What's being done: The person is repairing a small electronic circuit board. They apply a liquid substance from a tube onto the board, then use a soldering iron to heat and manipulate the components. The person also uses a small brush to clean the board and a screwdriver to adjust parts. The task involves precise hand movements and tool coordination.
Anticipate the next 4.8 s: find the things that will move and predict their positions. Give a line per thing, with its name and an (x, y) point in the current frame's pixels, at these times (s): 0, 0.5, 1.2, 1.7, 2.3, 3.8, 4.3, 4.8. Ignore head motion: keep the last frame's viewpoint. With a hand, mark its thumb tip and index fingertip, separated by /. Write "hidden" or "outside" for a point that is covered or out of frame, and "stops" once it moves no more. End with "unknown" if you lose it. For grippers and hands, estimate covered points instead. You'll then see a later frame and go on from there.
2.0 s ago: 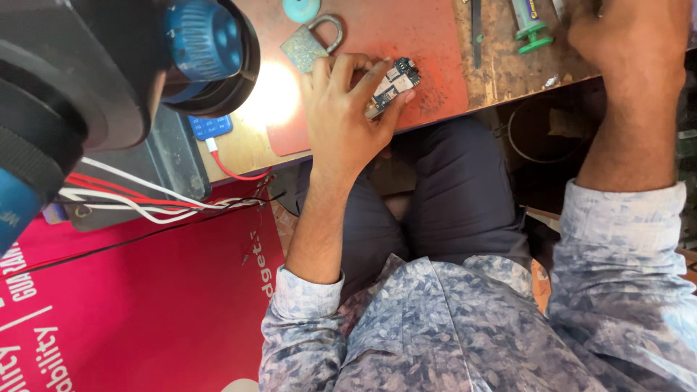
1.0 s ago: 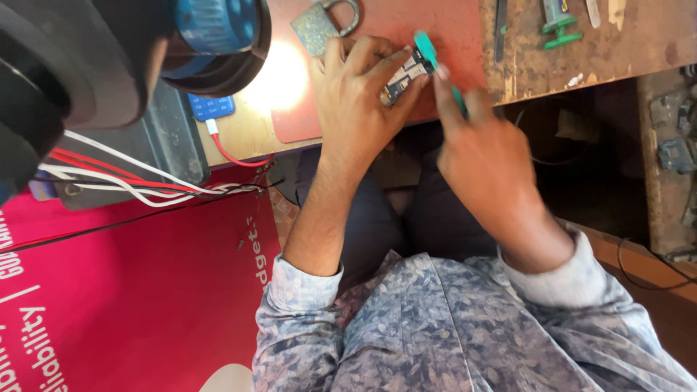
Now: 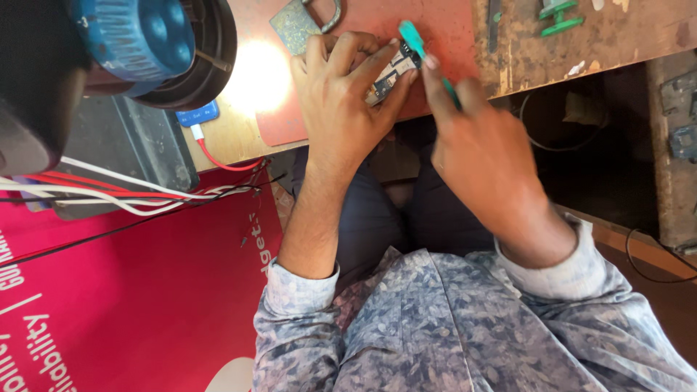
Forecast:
small phone circuit board: (389, 75) (391, 73) (440, 145) (476, 210) (442, 164) (386, 77) stops
teal cleaning brush: (433, 68) (513, 49) (646, 19) stops
blue flux syringe with green plunger: (556, 4) (556, 4) (556, 4) (556, 4) (556, 4) (556, 4) (541, 10) (448, 70)
left hand: (409, 74)/(396, 44) (414, 77)/(384, 30) (433, 141)/(409, 124) (474, 221)/(438, 199) (435, 167)/(407, 146) (388, 67)/(376, 45) stops
right hand: (450, 118)/(434, 52) (564, 87)/(553, 62) (487, 112)/(484, 103) (533, 164)/(518, 169) (545, 115)/(531, 123) outside (550, 31)/(562, 11) (472, 72)/(483, 78)

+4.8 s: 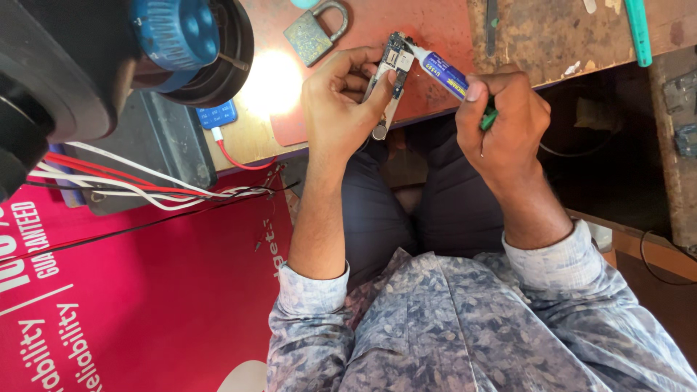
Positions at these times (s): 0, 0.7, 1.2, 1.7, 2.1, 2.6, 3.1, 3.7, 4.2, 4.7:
small phone circuit board: (389, 84) (390, 85) (392, 85) (391, 85) (391, 86) (388, 87) (389, 86) (394, 83) (391, 85) (383, 69)
blue flux syringe with green plunger: (449, 78) (442, 77) (444, 78) (442, 78) (442, 79) (442, 82) (512, 29) outside stops
right hand: (471, 80)/(482, 86) (463, 81)/(475, 83) (465, 82)/(476, 87) (463, 83)/(474, 91) (463, 82)/(474, 91) (463, 84)/(474, 92) (526, 47)/(537, 50) outside outside (453, 58)/(456, 43)

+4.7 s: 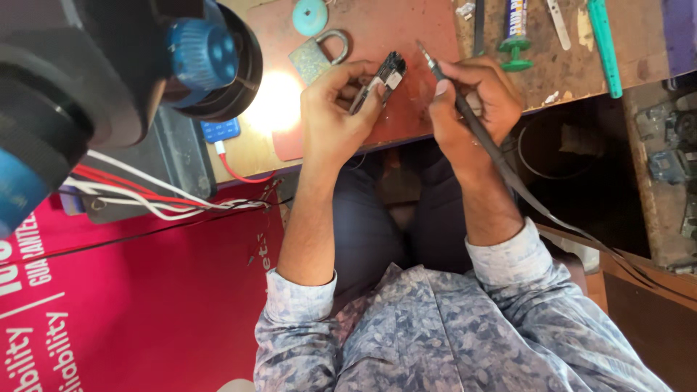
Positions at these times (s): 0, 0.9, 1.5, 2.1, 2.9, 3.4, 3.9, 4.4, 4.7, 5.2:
small phone circuit board: (378, 87) (385, 75) stops
left hand: (380, 85)/(373, 65) (389, 80)/(380, 57) (391, 81)/(382, 59) stops
right hand: (442, 78)/(445, 66) (426, 85)/(434, 69) stops

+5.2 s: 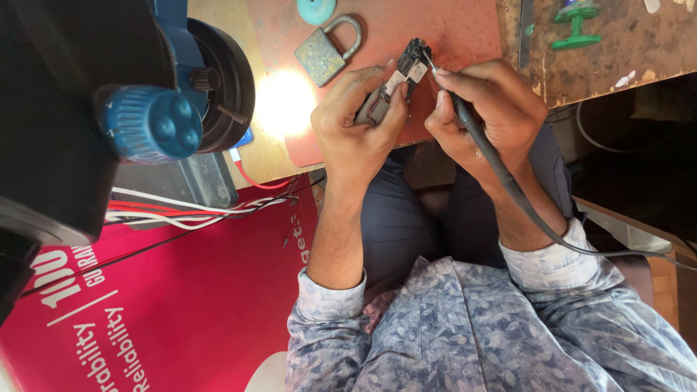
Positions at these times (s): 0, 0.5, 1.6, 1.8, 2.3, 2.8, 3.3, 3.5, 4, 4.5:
small phone circuit board: (394, 82) (393, 83) (395, 84) (396, 83) (397, 84) (396, 84) (392, 90) (408, 142) (447, 212) (453, 220)
black corded soldering iron: (480, 140) (479, 141) (486, 142) (486, 143) (487, 144) (485, 143) (511, 140) (541, 129) (534, 131) (533, 133)
left hand: (400, 89)/(387, 65) (399, 90)/(388, 65) (401, 89)/(388, 66) (401, 90)/(388, 67) (402, 89)/(389, 65) (403, 89)/(390, 66) (393, 94)/(378, 73) (401, 149)/(380, 124) (445, 221)/(417, 197) (450, 234)/(422, 205)
right hand: (437, 89)/(445, 73) (436, 90)/(442, 72) (440, 90)/(448, 74) (441, 91)/(450, 74) (441, 90)/(449, 74) (440, 90)/(450, 72) (479, 94)/(483, 75) (511, 75)/(511, 66) (500, 76)/(500, 68) (498, 76)/(497, 69)

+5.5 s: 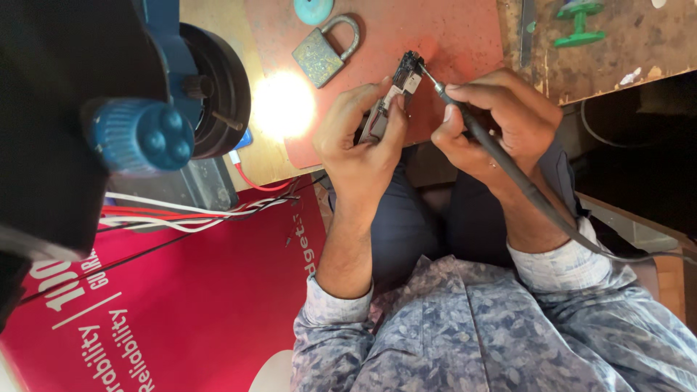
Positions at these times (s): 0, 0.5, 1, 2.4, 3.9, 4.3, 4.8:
small phone circuit board: (392, 98) (394, 97) (395, 97) (395, 97) (395, 97) (395, 98) (396, 117)
black corded soldering iron: (489, 143) (486, 144) (485, 143) (486, 144) (488, 144) (487, 144) (533, 120)
left hand: (396, 101)/(384, 86) (400, 99)/(386, 83) (399, 101)/(388, 84) (400, 99)/(387, 83) (400, 99)/(388, 84) (398, 99)/(387, 85) (393, 118)/(378, 100)
right hand: (444, 99)/(455, 83) (441, 96)/(451, 81) (440, 96)/(450, 81) (440, 97)/(452, 81) (440, 99)/(452, 83) (440, 97)/(452, 81) (500, 72)/(506, 63)

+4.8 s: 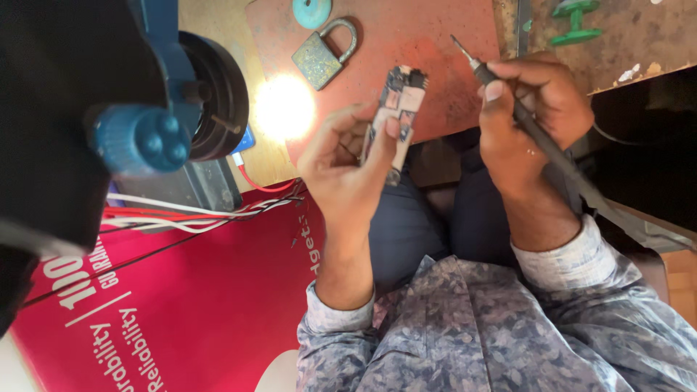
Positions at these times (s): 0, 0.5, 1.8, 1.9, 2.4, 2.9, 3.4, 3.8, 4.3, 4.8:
small phone circuit board: (394, 122) (428, 215) (383, 99) (384, 98) (388, 97) stops
black corded soldering iron: (529, 123) (525, 115) (482, 148) (481, 144) (478, 140) (477, 141) (479, 142) stops
left hand: (391, 123)/(376, 105) (422, 229)/(398, 206) (387, 104)/(374, 89) (388, 102)/(375, 87) (393, 103)/(380, 85) stops
right hand: (495, 77)/(501, 68) (484, 64)/(483, 62) (432, 103)/(442, 87) stops

